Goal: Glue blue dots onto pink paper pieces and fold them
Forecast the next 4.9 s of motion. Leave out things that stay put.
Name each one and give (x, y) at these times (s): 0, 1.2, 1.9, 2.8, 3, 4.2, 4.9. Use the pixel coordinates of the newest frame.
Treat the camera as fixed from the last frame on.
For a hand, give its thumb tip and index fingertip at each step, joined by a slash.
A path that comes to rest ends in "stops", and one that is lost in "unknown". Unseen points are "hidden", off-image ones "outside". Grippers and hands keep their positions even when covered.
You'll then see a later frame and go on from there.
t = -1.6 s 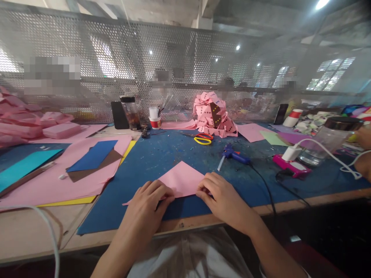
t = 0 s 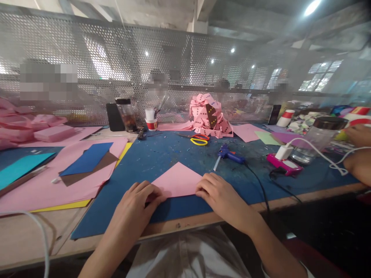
left hand: (166, 195)/(161, 197) (142, 198)/(135, 202) (142, 197)/(133, 202) (173, 194)/(171, 197) (173, 194)/(170, 196) (172, 192)/(172, 194) (173, 200)/(178, 195)
right hand: (199, 192)/(199, 194) (215, 187)/(216, 190) (221, 186)/(221, 190) (220, 186)/(221, 190) (216, 188)/(217, 190) (187, 192)/(190, 191) (190, 190)/(191, 191)

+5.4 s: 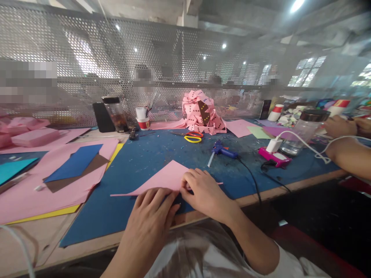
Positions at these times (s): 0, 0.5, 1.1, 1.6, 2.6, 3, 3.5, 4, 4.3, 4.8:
left hand: (175, 206)/(180, 194) (175, 207)/(179, 195) (175, 206)/(179, 195) (175, 204)/(179, 194) (172, 190)/(172, 192) (170, 192)/(170, 194) (165, 193)/(165, 196) (163, 194)/(163, 196) (158, 194)/(157, 197) (148, 197)/(147, 199)
right hand: (185, 187)/(185, 188) (197, 187)/(197, 187) (216, 184)/(215, 185) (223, 176)/(222, 177) (199, 187)/(199, 186) stops

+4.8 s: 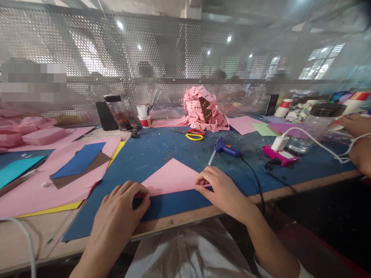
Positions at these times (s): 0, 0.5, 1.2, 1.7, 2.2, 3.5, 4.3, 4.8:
pink triangular paper: (173, 178) (173, 178) (172, 179) (172, 179) (171, 180) (163, 179) (158, 177) (158, 177)
left hand: (147, 195)/(146, 197) (138, 197)/(136, 197) (127, 197)/(125, 197) (122, 199)/(120, 199) (109, 200)/(108, 199) (144, 160)/(141, 169) (141, 143)/(139, 150) (136, 144)/(136, 144)
right hand: (199, 186)/(199, 186) (199, 186)/(199, 186) (199, 185)/(199, 186) (199, 185)/(199, 186) (200, 186)/(199, 186) (182, 186)/(185, 185) (174, 190)/(179, 184) (174, 189)/(180, 184)

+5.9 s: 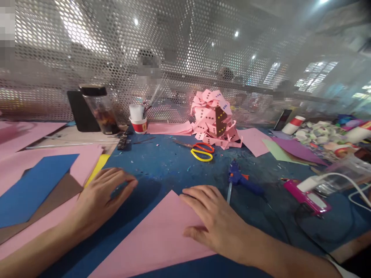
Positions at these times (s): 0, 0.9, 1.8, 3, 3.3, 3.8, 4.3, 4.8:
pink triangular paper: (165, 238) (161, 238) (166, 169) (164, 169) stops
left hand: (136, 183)/(134, 183) (134, 188)/(136, 187) (143, 191)/(153, 183) (141, 187)/(143, 180) (140, 185)/(141, 182) (139, 186)/(141, 184) stops
right hand: (185, 235)/(181, 201) (187, 228)/(180, 211) (182, 159)/(179, 154) (173, 175)/(171, 176) (170, 181)/(171, 180) (171, 181)/(172, 183) (171, 181)/(174, 183) (175, 180)/(177, 181)

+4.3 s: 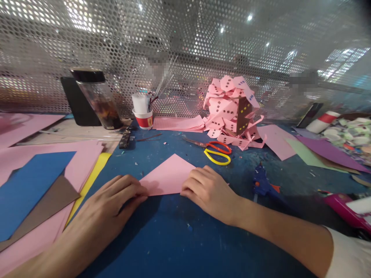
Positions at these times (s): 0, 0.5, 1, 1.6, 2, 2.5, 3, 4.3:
left hand: (145, 200)/(145, 197) (145, 198)/(147, 196) (144, 195)/(143, 196) (144, 195)/(143, 195) (143, 194)/(143, 195) (143, 190)/(140, 189) (138, 188)/(136, 189) (133, 189)/(136, 193)
right hand: (184, 192)/(187, 193) (189, 190)/(190, 192) (192, 189)/(194, 191) (194, 188)/(197, 190) (193, 188)/(198, 189) stops

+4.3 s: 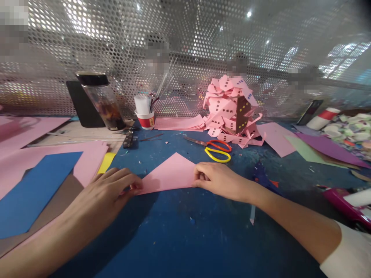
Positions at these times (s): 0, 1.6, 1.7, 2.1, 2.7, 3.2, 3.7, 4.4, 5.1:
right hand: (195, 183)/(199, 183) (204, 186)/(208, 183) (204, 186)/(208, 183) (206, 185)/(211, 182) (209, 186)/(213, 182) (211, 185)/(215, 181) (212, 185)/(215, 181) (218, 184)/(220, 180) (182, 185)/(185, 184)

